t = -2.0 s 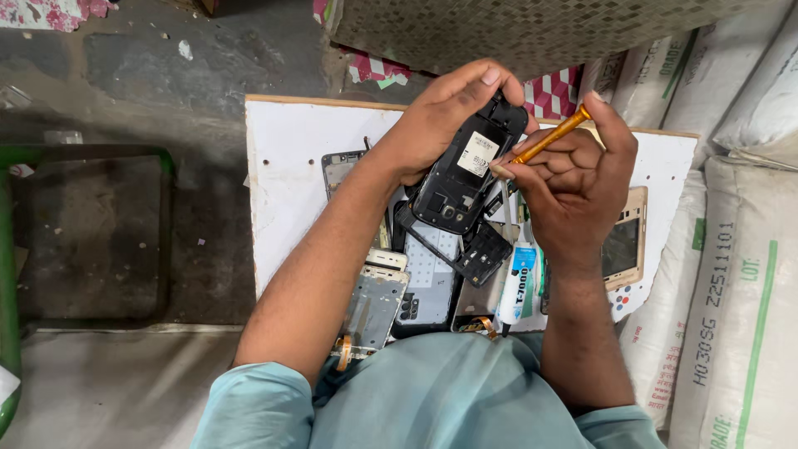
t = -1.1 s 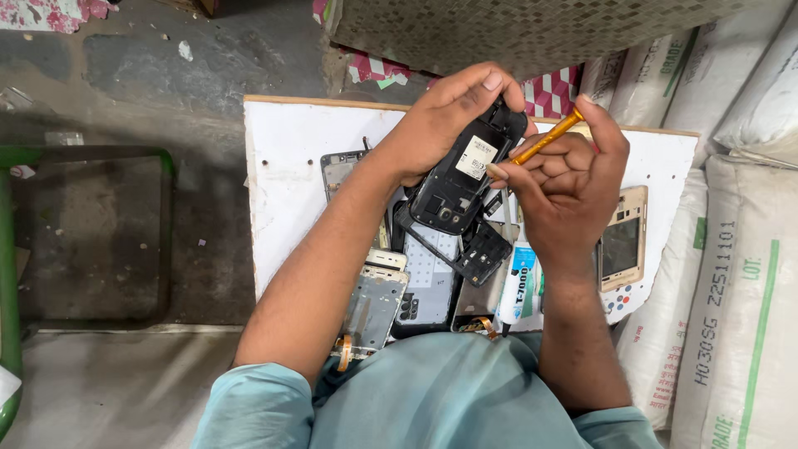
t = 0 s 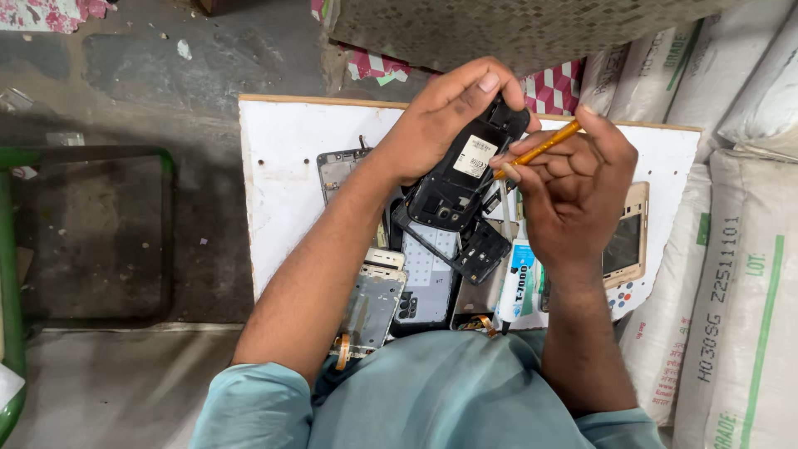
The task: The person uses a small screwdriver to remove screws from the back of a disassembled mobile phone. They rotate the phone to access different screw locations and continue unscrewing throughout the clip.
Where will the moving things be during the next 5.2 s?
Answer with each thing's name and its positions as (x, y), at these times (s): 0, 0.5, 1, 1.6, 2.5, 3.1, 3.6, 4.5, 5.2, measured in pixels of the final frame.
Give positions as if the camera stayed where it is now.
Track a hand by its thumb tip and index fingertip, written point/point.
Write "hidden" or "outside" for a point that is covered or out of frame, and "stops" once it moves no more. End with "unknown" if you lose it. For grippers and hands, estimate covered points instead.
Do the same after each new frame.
small orange screwdriver: (536, 151) (549, 159) (560, 158) (571, 137) (550, 168) (556, 169) (556, 164) (541, 164) (543, 165)
left hand: (485, 81)/(508, 110) (488, 77)/(518, 104) (495, 81)/(521, 107) (488, 77)/(525, 118) (476, 71)/(521, 102) (481, 72)/(522, 103) (485, 72)/(525, 106) stops
right hand: (517, 163)/(581, 118) (528, 161)/(605, 130) (539, 155)/(625, 129) (552, 138)/(641, 103) (530, 164)/(606, 149) (533, 167)/(614, 151) (542, 162)/(617, 140) (518, 171)/(582, 142) (526, 169)/(591, 142)

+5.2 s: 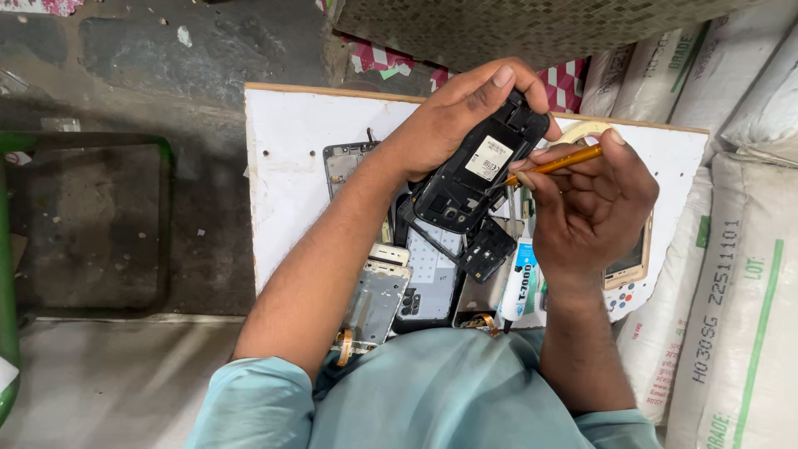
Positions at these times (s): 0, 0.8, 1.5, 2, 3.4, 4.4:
right hand: (535, 169)/(605, 143) (535, 165)/(603, 136) (536, 164)/(610, 129) (534, 163)/(605, 132) (528, 173)/(599, 159) (529, 178)/(609, 148)

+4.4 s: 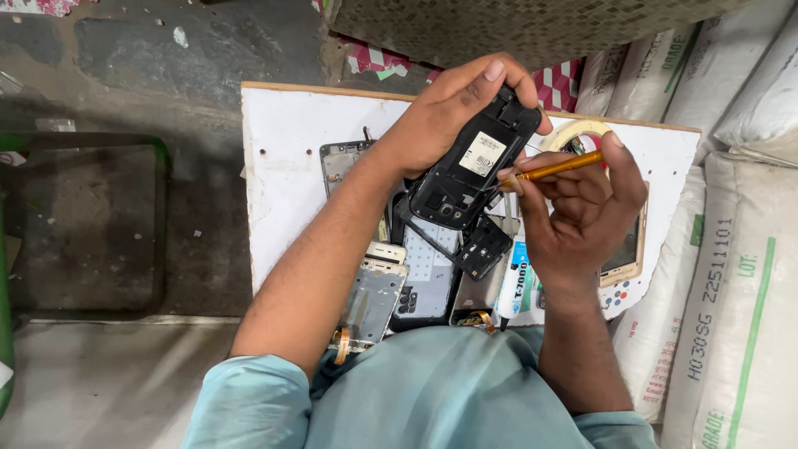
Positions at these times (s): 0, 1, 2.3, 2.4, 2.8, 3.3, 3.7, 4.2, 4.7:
small orange screwdriver: (549, 170) (585, 150) (578, 130) (578, 129) (575, 130) stops
left hand: (492, 65)/(528, 101) (492, 56)/(533, 108) (507, 77)/(540, 121) (509, 76)/(539, 118) (511, 83)/(537, 124) (509, 83)/(534, 128) (509, 80)/(540, 123) stops
right hand: (523, 176)/(601, 147) (546, 151)/(665, 134) (542, 135)/(662, 124) (541, 133)/(660, 122) (539, 131)/(657, 122) (538, 130)/(657, 120) (537, 128)/(658, 119) (539, 123)/(658, 116) (542, 123)/(658, 122)

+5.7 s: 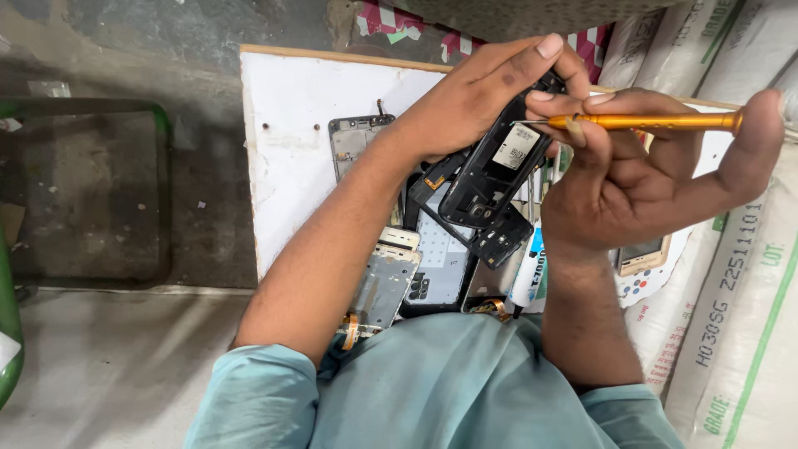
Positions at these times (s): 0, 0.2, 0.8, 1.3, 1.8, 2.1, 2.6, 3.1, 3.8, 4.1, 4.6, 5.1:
small orange screwdriver: (633, 121) (636, 118) (631, 110) (627, 109) (623, 108) (624, 107) (621, 108) (619, 108) (611, 119) (599, 129) (589, 132) (576, 137)
left hand: (548, 44)/(577, 94) (546, 43)/(577, 92) (543, 43)/(570, 100) (543, 44)/(571, 99) (540, 44)/(576, 95) (541, 43)/(581, 89) (539, 42)/(572, 97) (540, 41)/(570, 98) (538, 39)/(562, 98) (532, 35)/(564, 86) (535, 32)/(557, 93) (539, 36)/(560, 88)
right hand: (591, 117)/(756, 128) (589, 120)/(759, 129) (597, 118)/(700, 99) (590, 128)/(719, 100) (592, 122)/(730, 116) (588, 124)/(716, 102) (587, 122)/(688, 87) (581, 115)/(647, 81) (571, 117)/(648, 98) (565, 126)/(704, 128) (538, 126)/(659, 107) (544, 136)/(633, 106)

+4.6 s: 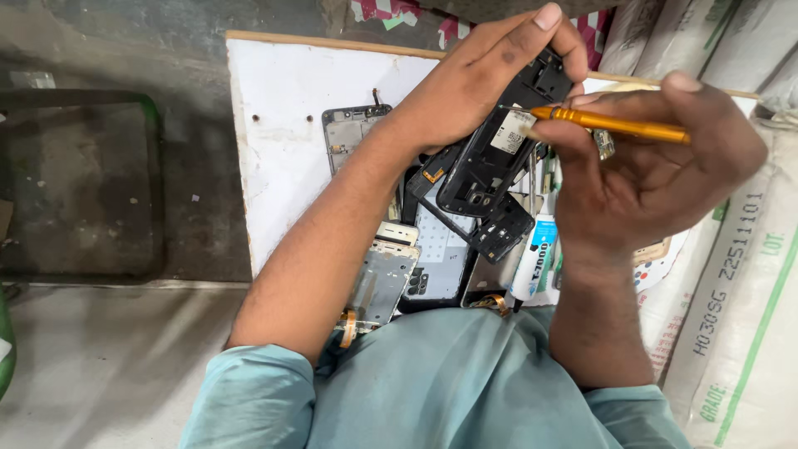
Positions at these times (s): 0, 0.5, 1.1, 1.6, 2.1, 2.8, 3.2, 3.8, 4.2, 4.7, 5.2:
black phone with white label: (505, 132) (503, 137) (502, 138) (499, 134) (500, 127) (502, 148) (498, 139) (500, 145) (499, 147) (493, 143) (491, 143)
small orange screwdriver: (603, 122) (591, 128) (581, 138) (592, 119) (600, 106) (619, 116) (594, 135) (564, 136) (571, 142) (559, 139) (545, 140)
left hand: (545, 13)/(565, 80) (550, 18)/(568, 74) (548, 17)/(572, 74) (540, 12)/(569, 71) outside/(565, 60) (553, 15)/(574, 84) (542, 9)/(563, 87) (551, 11)/(561, 74) (558, 18)/(557, 80) (534, 24)/(546, 79) (543, 13)/(546, 83)
right hand: (547, 116)/(683, 94) (556, 127)/(657, 94) (547, 134)/(633, 105) (551, 118)/(646, 92) (559, 102)/(648, 95) (555, 111)/(640, 96) (601, 132)/(655, 125) (575, 149)/(584, 119) (585, 159)/(594, 147) (564, 161)/(575, 148) (543, 164)/(543, 142)

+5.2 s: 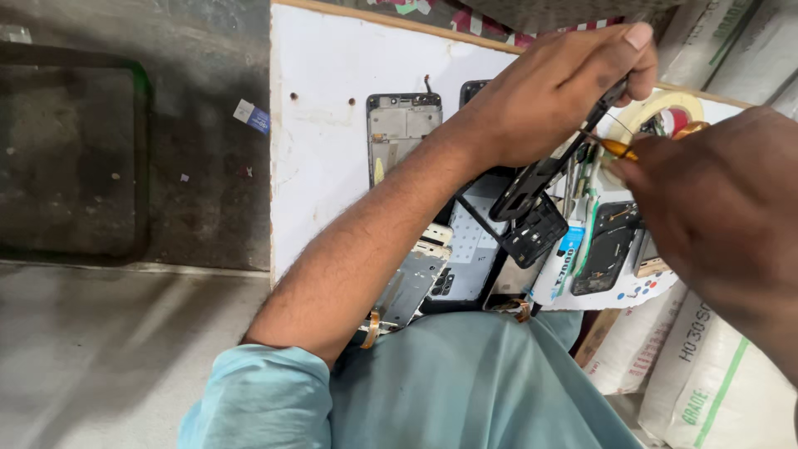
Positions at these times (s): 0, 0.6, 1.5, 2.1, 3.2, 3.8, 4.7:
left hand: (653, 18)/(620, 92) (647, 26)/(615, 87) (644, 33)/(609, 87) (636, 26)/(603, 84) (639, 22)/(614, 82) (625, 51)/(610, 77) (632, 50)/(614, 97)
right hand: (619, 177)/(625, 155) (632, 180)/(635, 154) (619, 178)/(638, 152) (641, 166)/(645, 164) (659, 158)/(669, 156) (613, 163)/(641, 154) (655, 158)/(649, 157)

